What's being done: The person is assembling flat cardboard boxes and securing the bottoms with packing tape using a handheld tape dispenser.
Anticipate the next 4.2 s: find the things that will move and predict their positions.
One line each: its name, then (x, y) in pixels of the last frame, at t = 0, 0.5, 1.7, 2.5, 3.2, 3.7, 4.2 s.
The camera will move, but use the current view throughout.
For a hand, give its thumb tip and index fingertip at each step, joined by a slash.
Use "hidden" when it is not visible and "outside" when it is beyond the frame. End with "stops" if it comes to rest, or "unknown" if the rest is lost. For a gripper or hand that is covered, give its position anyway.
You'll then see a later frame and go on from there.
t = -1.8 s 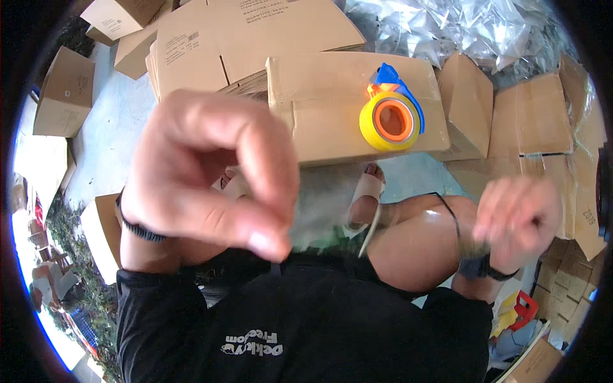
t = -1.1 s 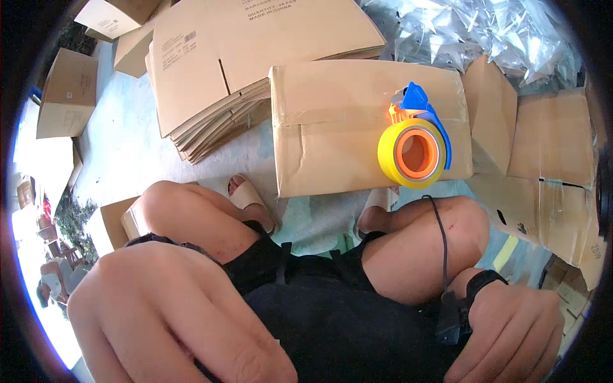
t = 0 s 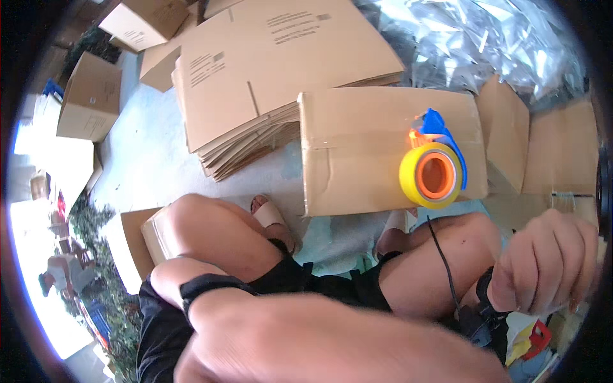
blue and orange tape dispenser with yellow roll: (432, 167) (432, 167) (432, 167) (432, 167) (413, 181) (404, 188) (416, 204)

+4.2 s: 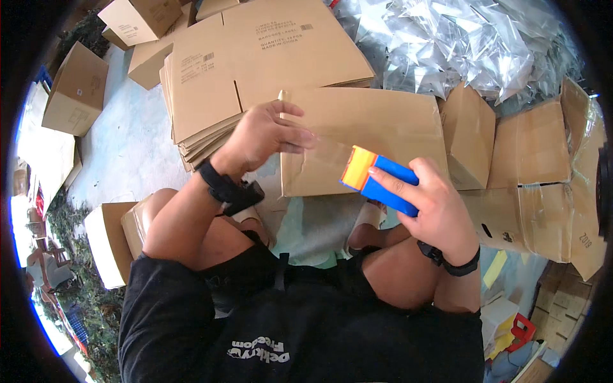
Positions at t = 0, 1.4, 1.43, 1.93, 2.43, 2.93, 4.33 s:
blue and orange tape dispenser with yellow roll: (381, 182) (365, 234) (369, 236) (406, 137) (411, 138) stops
strip of clear tape: (328, 150) (331, 192) (336, 193) (326, 164) (345, 181) (387, 202) hidden
left hand: (307, 130)/(302, 117) (323, 186)/(338, 166) (324, 182)/(339, 162) (312, 141)/(316, 101) (342, 249)/(336, 218) (360, 279)/(404, 234) (389, 370)/(409, 350)
right hand: (401, 206)/(374, 173) (376, 233)/(356, 216) (377, 235)/(356, 217) (416, 136)/(414, 130) (366, 159)/(349, 179) (404, 162)/(401, 164) (493, 257)/(421, 191)

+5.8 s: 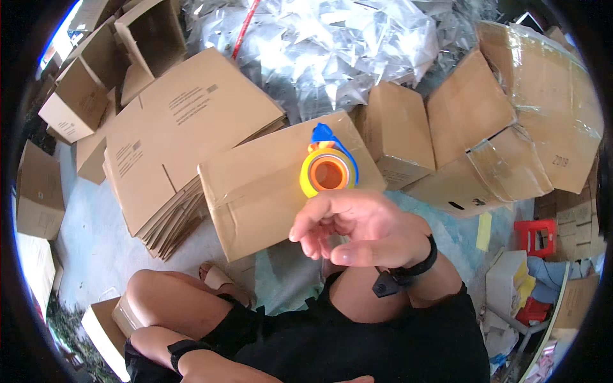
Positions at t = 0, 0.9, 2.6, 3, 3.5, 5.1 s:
blue and orange tape dispenser with yellow roll: (329, 166) (329, 166) hidden (233, 16) (283, 149) (352, 164)
assembled cardboard box with taped bottom: (283, 182) (283, 182) (400, 204) hidden hidden hidden
flat printed cardboard box: (182, 129) (182, 129) (182, 129) (182, 129) (182, 129) (181, 116)
right hand: (330, 257)/(301, 237) (328, 210)/(299, 204) (432, 131)/(422, 124) (241, 32)/(214, 16) (309, 128)/(290, 115) (358, 159)/(356, 144)

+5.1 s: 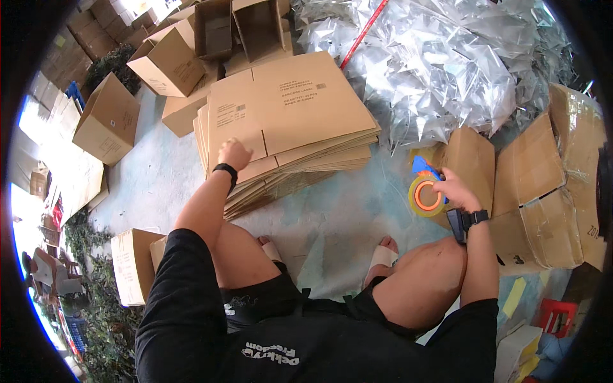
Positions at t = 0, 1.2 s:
left hand: (247, 148)/(235, 144) (204, 161)/(212, 153)

